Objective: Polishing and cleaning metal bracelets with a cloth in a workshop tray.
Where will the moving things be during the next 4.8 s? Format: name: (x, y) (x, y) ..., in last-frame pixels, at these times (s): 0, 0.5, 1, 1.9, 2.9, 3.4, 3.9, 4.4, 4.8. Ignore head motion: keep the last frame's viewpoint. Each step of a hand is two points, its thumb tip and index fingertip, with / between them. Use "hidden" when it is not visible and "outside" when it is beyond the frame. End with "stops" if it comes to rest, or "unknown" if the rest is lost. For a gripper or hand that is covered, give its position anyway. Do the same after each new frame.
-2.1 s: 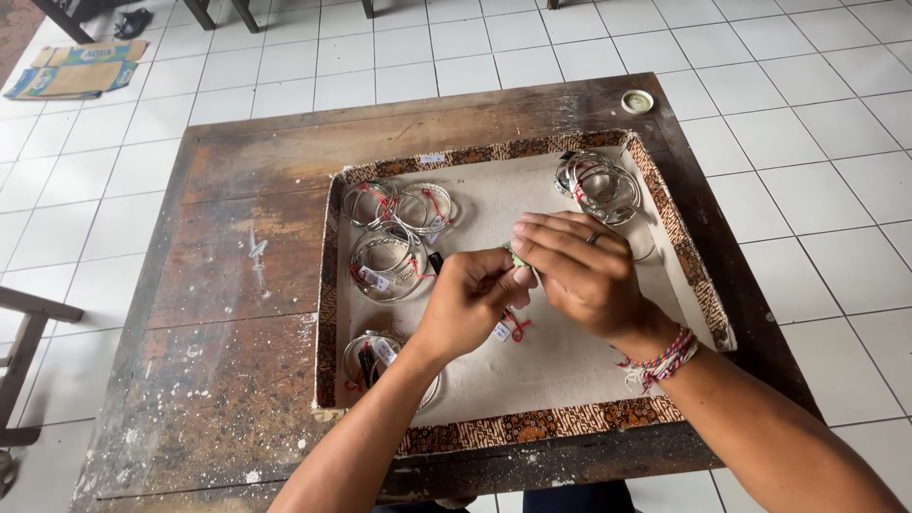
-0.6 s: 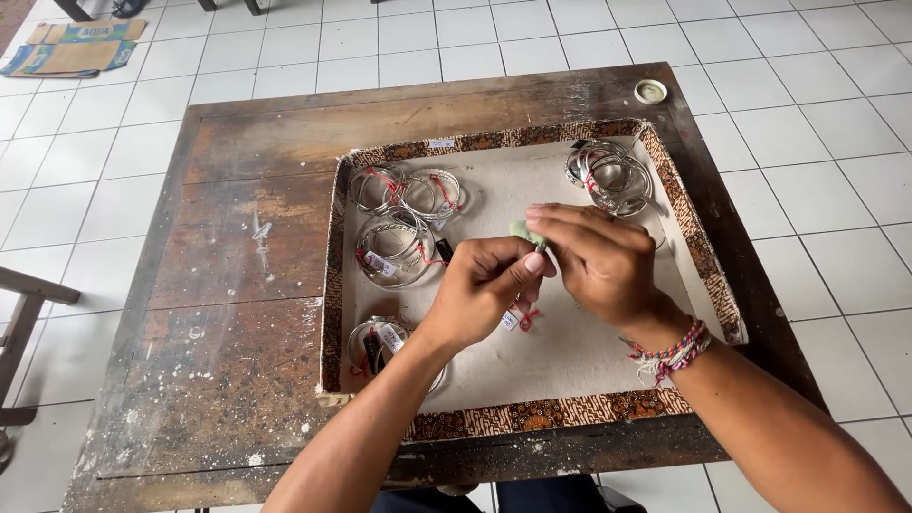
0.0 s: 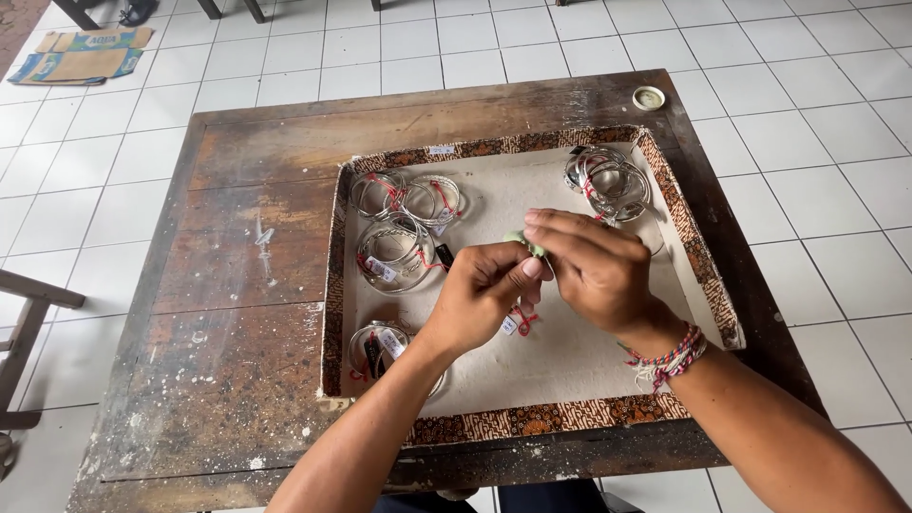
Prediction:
silver bangle bracelet: (546, 261) (535, 247) (535, 239) (543, 242) (528, 242) (543, 241) (535, 245) (539, 240) (546, 242)
green polishing cloth: (524, 242) (526, 236) (524, 224) (528, 224) (538, 240) (523, 225) (524, 233) (521, 226) (528, 222)
left hand: (542, 262)/(543, 286) (531, 257)/(541, 283) (533, 259)/(547, 278) (538, 254)/(549, 274) (522, 245)/(538, 262) (540, 259)/(552, 278) (527, 251)/(542, 272) (538, 256)/(545, 281) (546, 263)/(547, 282)
right hand: (543, 235)/(523, 236) (551, 233)/(531, 221) (548, 218)/(540, 212) (551, 220)/(540, 207) (549, 225)/(522, 222) (559, 223)/(541, 217) (549, 222)/(531, 225) (549, 223)/(535, 210) (550, 212)/(536, 200)

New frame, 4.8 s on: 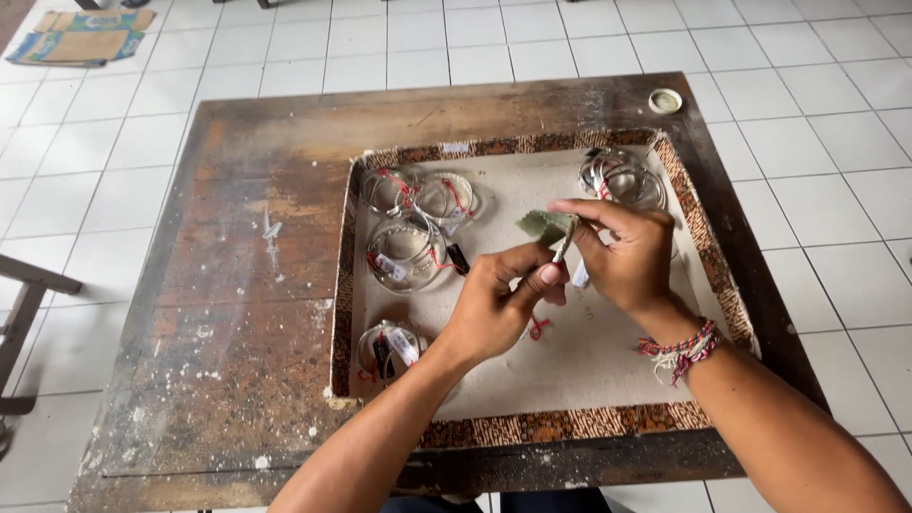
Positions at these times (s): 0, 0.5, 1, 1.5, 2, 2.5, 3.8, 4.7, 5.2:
silver bangle bracelet: (564, 247) (558, 256) (553, 251) (552, 258) (545, 243) (538, 227) (539, 259) (546, 265) (553, 276)
green polishing cloth: (544, 225) (544, 239) (542, 238) (537, 245) (544, 251) (551, 257) (567, 270) (578, 287) (577, 299)
left hand: (563, 268)/(564, 287) (560, 268)/(565, 294) (554, 263)/(564, 284) (556, 268)/(564, 290) (549, 259)/(557, 286) (500, 220)/(516, 245) (529, 243)/(536, 270) (527, 252)/(528, 282) (548, 270)/(542, 297)
right hand: (567, 216)/(554, 203) (570, 232)/(549, 225) (567, 230)/(546, 225) (560, 242)/(541, 244) (551, 235)/(531, 243) (583, 232)/(559, 224) (564, 241)/(555, 251) (577, 269)/(580, 300) (561, 276)/(583, 310)

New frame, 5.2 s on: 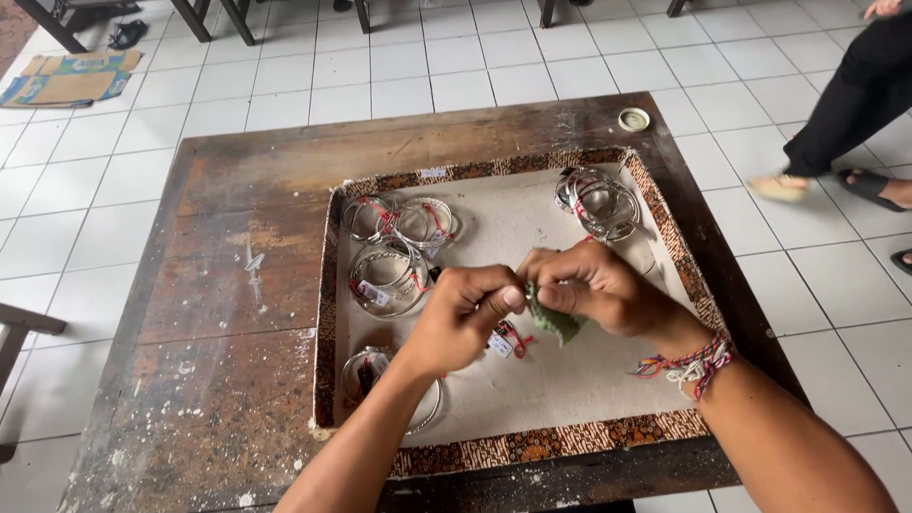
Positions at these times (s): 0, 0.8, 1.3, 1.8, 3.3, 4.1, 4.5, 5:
silver bangle bracelet: (529, 294) (523, 289) (522, 287) (521, 291) hidden (528, 276) stops
green polishing cloth: (553, 315) (551, 293) (559, 300) (545, 302) (548, 316) (564, 283) (542, 266) (521, 261)
left hand: (524, 288)/(520, 315) (511, 284)/(514, 311) (504, 284)/(505, 314) (514, 282)/(524, 305) (528, 300)/(530, 313) (495, 277)/(506, 297) (505, 279)/(518, 305) (519, 283)/(527, 310)
right hand: (536, 294)/(560, 326) (552, 272)/(557, 309) (553, 289)/(558, 314) (535, 282)/(547, 316) (521, 298)/(545, 319) (563, 265)/(561, 295) (543, 245)/(541, 270) (520, 250)/(525, 246)

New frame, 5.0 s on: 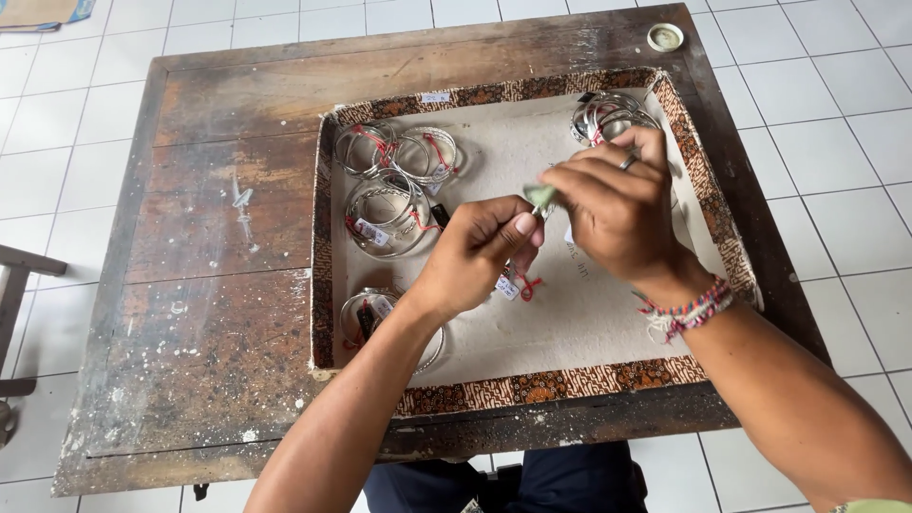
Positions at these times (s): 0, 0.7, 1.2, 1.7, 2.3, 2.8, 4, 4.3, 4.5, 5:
silver bangle bracelet: (539, 212) (548, 213) (549, 190) (544, 199) (561, 214) (538, 194) (564, 201) (567, 193) (553, 187) (558, 190)
green polishing cloth: (539, 195) (541, 193) (555, 179) (551, 173) (556, 181) (548, 170) (554, 164) (546, 167) (552, 160) (551, 161)
left hand: (536, 219)/(543, 249) (543, 221)/(553, 255) (537, 214)/(557, 228) (541, 215)/(552, 236) (549, 230)/(548, 263) (527, 210)/(538, 242) (561, 221)/(567, 250) (552, 225)/(562, 253) (538, 205)/(551, 241) (545, 209)/(555, 244)
right hand: (538, 182)/(543, 178) (559, 170)/(543, 179) (554, 162)/(559, 195) (560, 169)/(563, 174) (564, 169)/(560, 179) (534, 176)/(544, 154) (564, 147)/(565, 165) (547, 163)/(556, 181) (557, 158)/(561, 157) (549, 157)/(558, 167)

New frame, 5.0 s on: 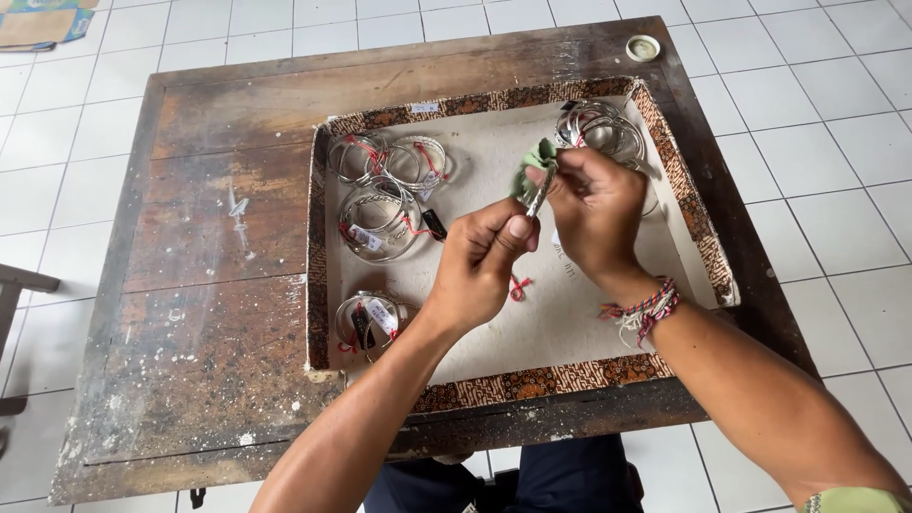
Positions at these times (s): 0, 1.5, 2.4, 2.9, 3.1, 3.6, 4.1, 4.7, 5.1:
silver bangle bracelet: (540, 194) (527, 195) (505, 198) (536, 202) (529, 217) (523, 193) (519, 208) (491, 171) (510, 183)
green polishing cloth: (534, 167) (524, 168) (537, 205) (564, 202) (543, 199) (518, 187) (526, 196) (530, 176) (544, 198)
left hand: (529, 212)/(540, 245) (519, 210)/(533, 242) (473, 181)/(482, 173) (519, 208)/(545, 229) (524, 213)/(543, 243) (515, 208)/(537, 233) (512, 211)/(525, 238) (443, 179)/(475, 201) (470, 175)/(500, 187)
right hand: (532, 163)/(541, 173) (525, 164)/(530, 179) (526, 199)/(539, 204) (550, 191)/(566, 197) (541, 186)/(541, 189) (515, 192)/(523, 212) (540, 182)/(525, 183) (549, 181)/(548, 182) (552, 179)/(550, 190)

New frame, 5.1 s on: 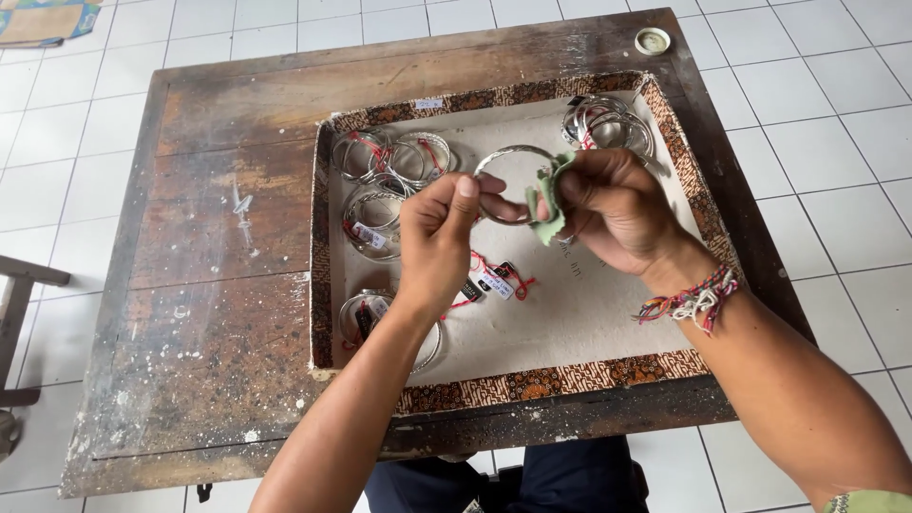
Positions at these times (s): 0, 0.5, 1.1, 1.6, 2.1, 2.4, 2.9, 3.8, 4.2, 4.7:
silver bangle bracelet: (514, 184) (509, 200) (508, 219) (500, 219) (488, 203) (501, 201) (500, 207) (475, 211) (490, 213) (471, 209)
green polishing cloth: (549, 200) (541, 216) (523, 253) (511, 250) (503, 241) (520, 248) (507, 258) (480, 259) (502, 255) (489, 260)
left hand: (473, 176)/(504, 188) (481, 190)/(480, 162) (498, 209)/(509, 194) (485, 200)/(498, 204) (474, 192)/(480, 189) (491, 221)/(514, 207) (496, 218)/(508, 212) (473, 191)/(472, 201) (473, 206)/(482, 206) (466, 196)/(466, 194)
right hand: (557, 180)/(556, 192) (551, 210)/(547, 215) (526, 236)/(534, 253) (501, 229)/(521, 260) (497, 217)/(514, 254) (497, 217)/(508, 250) (493, 232)/(502, 259) (479, 252)/(500, 281) (503, 225)/(517, 261) (476, 258)/(491, 278)

